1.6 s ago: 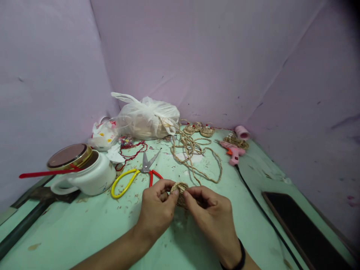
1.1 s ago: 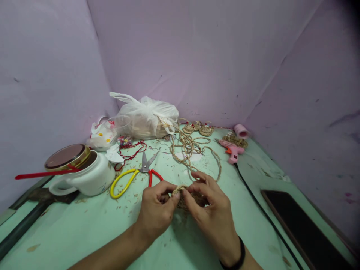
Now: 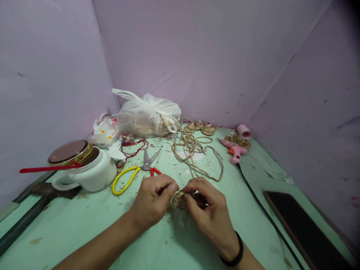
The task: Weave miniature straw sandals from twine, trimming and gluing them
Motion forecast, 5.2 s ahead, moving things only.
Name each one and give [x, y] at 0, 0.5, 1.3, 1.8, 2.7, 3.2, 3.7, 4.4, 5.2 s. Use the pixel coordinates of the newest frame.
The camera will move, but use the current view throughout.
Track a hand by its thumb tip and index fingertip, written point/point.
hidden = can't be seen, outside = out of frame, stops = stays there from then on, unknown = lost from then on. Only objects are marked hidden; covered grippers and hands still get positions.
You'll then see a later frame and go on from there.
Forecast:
woven straw sandal sole: [181, 200] [177, 204] [181, 195] [180, 194] [181, 200] [180, 200] [181, 197] [174, 190] [177, 212]
left hand: [179, 189]/[181, 196] [171, 193]/[178, 200] [170, 191]/[177, 192] [172, 187]/[176, 190] [176, 188]/[176, 192] [177, 181]/[174, 191] [180, 181]/[180, 185] [169, 175]/[165, 181] [180, 186]/[171, 196]
right hand: [189, 195]/[184, 196] [182, 198]/[179, 197] [184, 196]/[182, 191] [183, 195]/[181, 189] [184, 197]/[181, 191] [184, 197]/[180, 193] [183, 192]/[180, 186] [201, 204]/[212, 208] [179, 201]/[176, 197]

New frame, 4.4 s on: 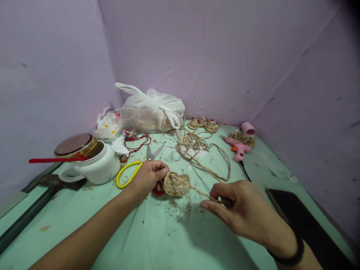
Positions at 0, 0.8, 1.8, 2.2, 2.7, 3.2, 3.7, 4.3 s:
woven straw sandal sole: [177, 184] [180, 206] [178, 196] [181, 202] [175, 198] [175, 201] [175, 201] [180, 191]
left hand: [172, 170]/[168, 176] [183, 182]/[174, 191] [182, 179]/[184, 180] [185, 183]/[184, 192] [179, 173]/[178, 179] [176, 174]/[175, 182] [176, 175]/[175, 182] [183, 189]/[184, 184]
right hand: [204, 200]/[215, 203] [182, 196]/[179, 192] [189, 179]/[187, 181] [189, 181]/[191, 188] [193, 179]/[187, 172] [188, 185]/[181, 187] [183, 189]/[178, 189] [187, 185]/[186, 185]

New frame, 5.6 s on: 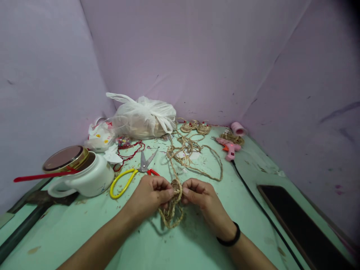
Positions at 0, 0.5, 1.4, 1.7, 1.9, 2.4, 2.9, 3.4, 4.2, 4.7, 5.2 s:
woven straw sandal sole: [171, 204] [171, 204] [171, 204] [170, 204] [169, 205] [169, 202] [168, 203] [176, 199] [192, 177] [198, 175] [185, 195]
left hand: [179, 192]/[173, 198] [179, 189]/[171, 196] [171, 192]/[174, 195] [173, 192]/[175, 201] [174, 190]/[172, 193] [173, 183]/[171, 176] [173, 184]/[172, 179] [169, 175]/[172, 179] [183, 203]/[185, 186] [189, 213]/[184, 224] [148, 171]/[145, 155]
right hand: [181, 189]/[184, 195] [179, 191]/[182, 196] [177, 190]/[178, 194] [175, 190]/[178, 194] [175, 188]/[177, 193] [179, 185]/[177, 189] [176, 188]/[170, 190] [182, 183]/[178, 188] [209, 170]/[201, 172] [210, 167]/[203, 166] [189, 176]/[184, 180]

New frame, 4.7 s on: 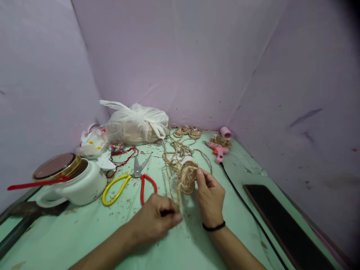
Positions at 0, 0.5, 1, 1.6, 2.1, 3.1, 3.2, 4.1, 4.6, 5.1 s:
woven straw sandal sole: [188, 178] [176, 197] [172, 200] [170, 201] [168, 208] [166, 207] [166, 208] [168, 205] [167, 201] [166, 201]
left hand: [179, 214]/[175, 225] [141, 176]/[137, 161] [155, 187]/[159, 186] [163, 190]/[159, 200] [162, 188]/[157, 190] [165, 187]/[159, 193] [164, 188]/[160, 194] [163, 194]/[165, 188] [159, 187]/[158, 185] [160, 193]/[164, 193]
right hand: [198, 170]/[193, 169] [180, 179]/[176, 183] [177, 184]/[173, 186] [175, 185]/[170, 187] [173, 186]/[168, 192] [175, 193]/[168, 184] [174, 195]/[168, 189] [172, 194]/[173, 182] [167, 194]/[170, 184] [167, 198]/[166, 203]

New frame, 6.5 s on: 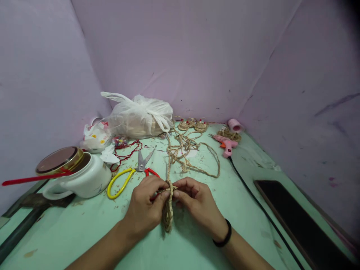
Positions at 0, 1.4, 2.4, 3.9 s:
woven straw sandal sole: [168, 208] [174, 204] [173, 200] [171, 198]
left hand: [167, 191]/[170, 193] [168, 189]/[173, 174] [159, 179]/[161, 185] [162, 194]/[168, 196]
right hand: [172, 192]/[172, 190] [175, 193]/[179, 181] [174, 187]/[173, 179] [172, 191]/[174, 182]

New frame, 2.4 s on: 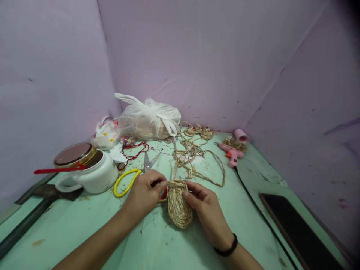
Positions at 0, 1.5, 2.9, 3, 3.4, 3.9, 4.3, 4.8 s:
woven straw sandal sole: [179, 204] [178, 202] [178, 207] [178, 207] [176, 210] [174, 216] [176, 219] [176, 224]
left hand: [166, 182]/[167, 188] [169, 197]/[174, 200] [165, 187]/[162, 195] [165, 188]/[163, 195] [169, 191]/[171, 185] [174, 199]/[177, 191] [177, 204]/[180, 200] [175, 203]/[176, 194]
right hand: [181, 192]/[180, 183] [179, 195]/[180, 186] [178, 195]/[180, 186] [178, 196]/[180, 186] [175, 199]/[177, 189] [178, 197]/[175, 195] [180, 196]/[184, 204] [182, 202]/[184, 206]

